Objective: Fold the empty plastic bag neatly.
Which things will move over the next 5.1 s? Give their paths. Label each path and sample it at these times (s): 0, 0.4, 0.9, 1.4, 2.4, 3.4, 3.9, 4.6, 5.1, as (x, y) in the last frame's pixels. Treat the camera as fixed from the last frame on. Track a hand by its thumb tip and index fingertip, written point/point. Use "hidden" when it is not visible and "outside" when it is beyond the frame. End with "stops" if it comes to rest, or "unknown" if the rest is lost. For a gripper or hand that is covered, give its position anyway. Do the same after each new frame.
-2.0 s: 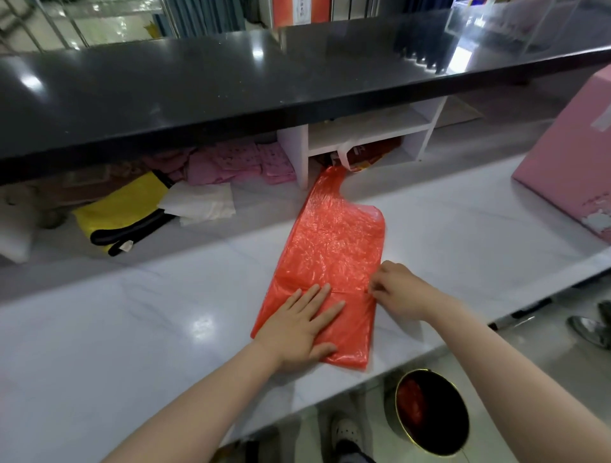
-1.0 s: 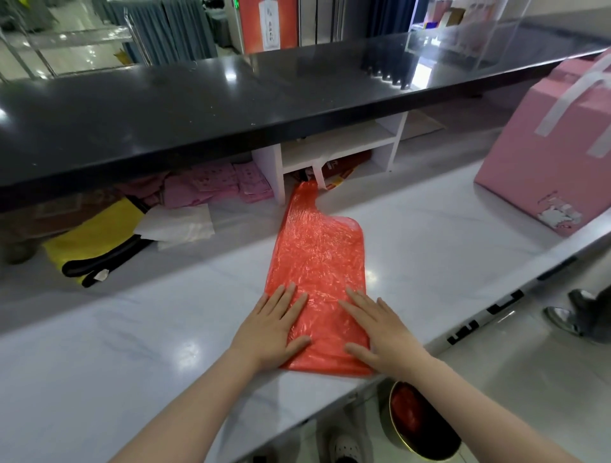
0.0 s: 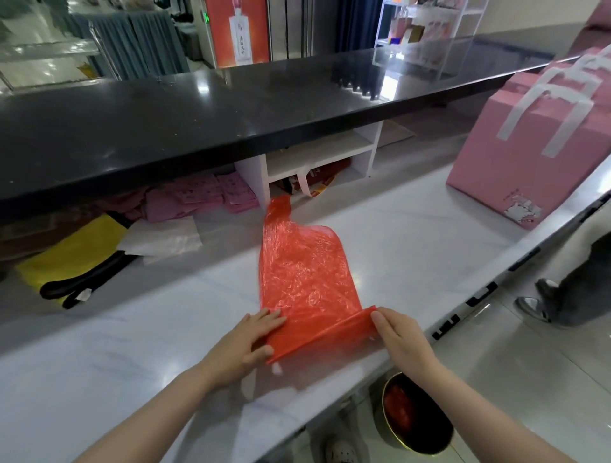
red plastic bag: (305, 288) (314, 282) (317, 282) (315, 283) (314, 280) (316, 278) (315, 280) (316, 283) (311, 286)
left hand: (276, 348)/(283, 306) (287, 353)/(296, 323) (280, 312)/(278, 311) (287, 314)/(272, 283) (316, 308)/(305, 275) (297, 337)/(285, 290) (268, 294)/(271, 294) (300, 288)/(295, 258) (324, 295)/(306, 264)
right hand: (372, 312)/(373, 335) (378, 285)/(382, 308) (356, 304)/(355, 282) (354, 306)/(353, 284) (333, 314)/(327, 279) (364, 286)/(366, 289) (355, 285)/(355, 282) (342, 277)/(354, 245) (322, 296)/(314, 264)

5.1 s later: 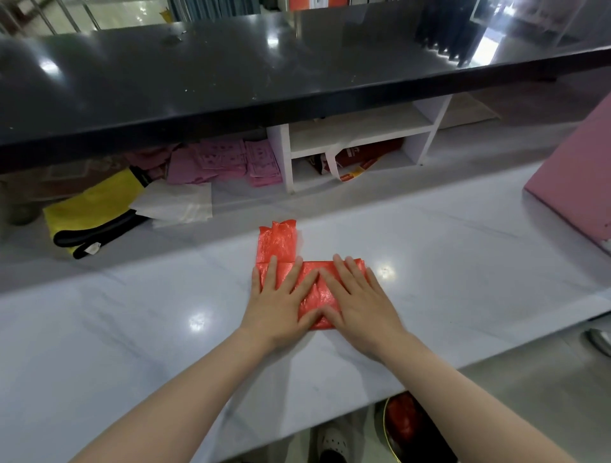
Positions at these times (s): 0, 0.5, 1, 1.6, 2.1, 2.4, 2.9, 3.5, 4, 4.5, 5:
red plastic bag: (311, 289) (313, 288) (310, 297) (319, 277) (314, 279) (314, 278) (309, 277) (308, 271) (285, 274) stops
left hand: (322, 305)/(311, 262) (320, 303)/(311, 263) (293, 346)/(294, 280) (268, 289)/(274, 290) (269, 287)/(255, 269) (264, 301)/(278, 259) (303, 279)/(297, 244) (305, 275)/(293, 243) (187, 280)/(166, 232) outside outside
right hand: (320, 303)/(323, 264) (320, 305)/(323, 266) (353, 307)/(346, 303) (360, 283)/(362, 257) (360, 275)/(362, 243) (358, 274)/(352, 249) (311, 281)/(306, 249) (311, 276)/(304, 246) (216, 258)/(210, 234) outside outside

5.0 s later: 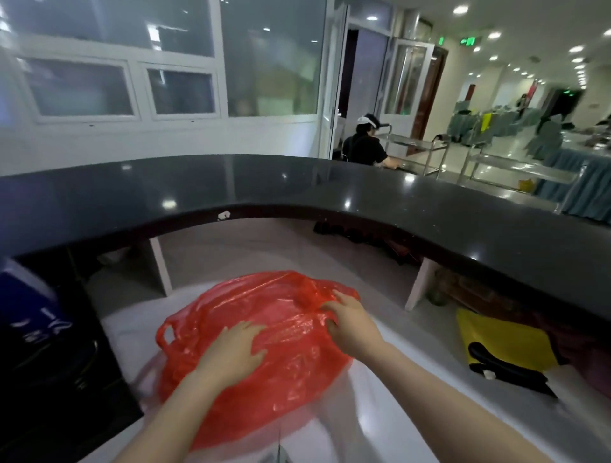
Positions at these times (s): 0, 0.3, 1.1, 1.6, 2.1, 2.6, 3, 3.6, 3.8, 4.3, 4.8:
red plastic bag: (263, 348) (261, 349) (368, 366) (400, 412) outside (455, 433) (510, 434) outside outside outside hidden
left hand: (268, 344)/(268, 317) (259, 355)/(263, 328) (305, 352)/(307, 317) (282, 350)/(280, 329) (361, 373)/(390, 353) (327, 360)/(304, 327) (370, 360)/(369, 363) (427, 426)/(450, 393) (396, 429)/(422, 399) outside outside
right hand: (329, 318)/(318, 308) (320, 305)/(322, 309) (441, 260)/(433, 242) (437, 311)/(440, 284) (387, 312)/(384, 318) (475, 330)/(463, 326) (579, 361)/(565, 353) outside outside outside outside

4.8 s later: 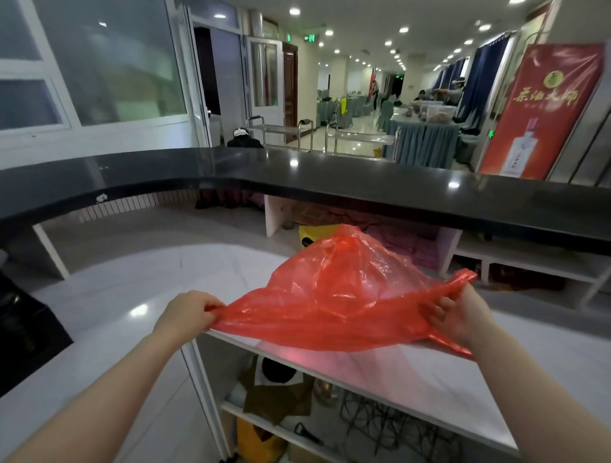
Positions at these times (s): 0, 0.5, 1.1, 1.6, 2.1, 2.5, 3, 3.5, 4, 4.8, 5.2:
red plastic bag: (342, 296) (328, 274) (324, 301) (330, 308) (330, 325) (331, 335) (329, 324) (355, 321) (330, 312) (316, 319) (305, 319)
left hand: (216, 312)/(227, 309) (203, 309)/(208, 291) (215, 330)/(219, 321) (220, 335)/(220, 337) (218, 334)/(221, 330) (233, 286)/(240, 287) (294, 276)/(297, 270) (321, 297)/(325, 294) (254, 274)/(259, 276) (280, 308)/(290, 300) (259, 297)/(263, 280)
right hand: (455, 272)/(431, 280) (461, 267)/(456, 265) (445, 335)/(437, 330) (441, 352)/(468, 335) (407, 330)/(403, 324) (405, 299)/(406, 292) (357, 278)/(352, 274) (398, 275)/(391, 276) (407, 265)/(402, 259) (377, 270)/(370, 269) (376, 279)/(371, 273)

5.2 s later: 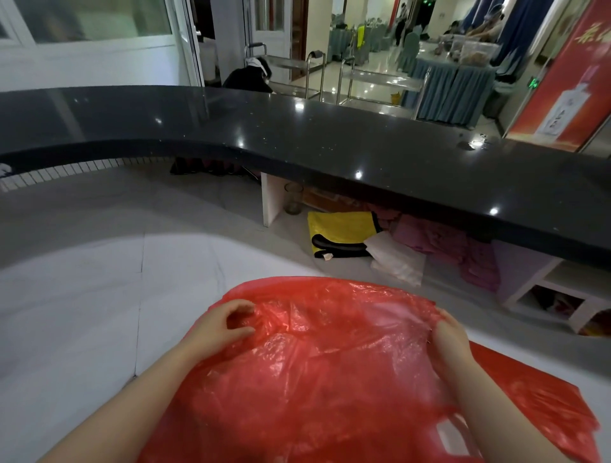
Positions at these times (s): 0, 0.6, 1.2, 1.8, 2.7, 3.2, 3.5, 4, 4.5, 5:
red plastic bag: (315, 377) (297, 342) (283, 293) (287, 293) (278, 302) (283, 315) (284, 313) (293, 320) (286, 313) (281, 318)
left hand: (249, 334)/(256, 309) (185, 264)/(195, 259) (170, 185)/(175, 181) (160, 198)/(165, 195) (157, 188)/(161, 191) (179, 204)/(180, 208) (210, 215)/(203, 203) (263, 267)/(256, 244) (265, 279)/(254, 244) (222, 285)/(213, 254)
right hand: (422, 319)/(414, 308) (437, 291)/(430, 281) (457, 243)/(442, 247) (469, 239)/(461, 232) (465, 249)/(488, 239) (460, 264)/(469, 262) (433, 269)/(449, 265) (336, 263)/(346, 247) (328, 281)/(342, 259) (309, 273)/(319, 250)

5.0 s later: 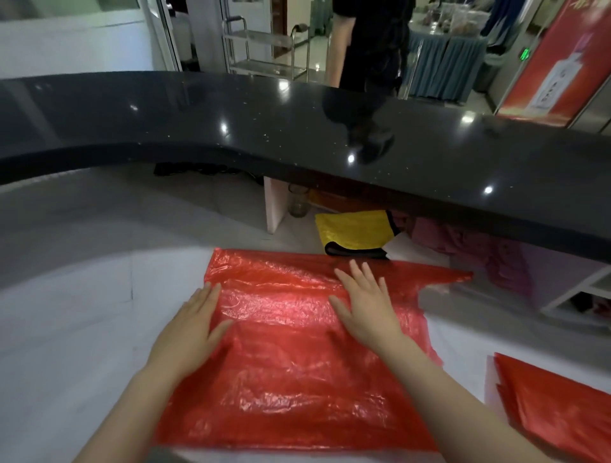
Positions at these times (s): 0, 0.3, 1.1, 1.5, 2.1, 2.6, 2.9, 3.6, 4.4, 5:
red plastic bag: (301, 348) (306, 354) (316, 367) (319, 361) (308, 353) (300, 359) (304, 364) (313, 376) (328, 384) (364, 398)
left hand: (229, 314)/(214, 277) (203, 353)/(198, 313) (205, 377)/(199, 336) (205, 377)/(200, 336) (200, 378)/(192, 340) (197, 383)/(184, 338) (184, 377)/(168, 329) (286, 462)/(269, 401) (288, 431)/(255, 380) (265, 439)/(248, 381)
right hand: (329, 293)/(337, 264) (308, 333)/(311, 301) (247, 301)/(244, 277) (224, 279)/(215, 257) (214, 294)/(217, 261) (283, 362)/(280, 333) (375, 414)/(354, 389) outside/(506, 460) outside outside

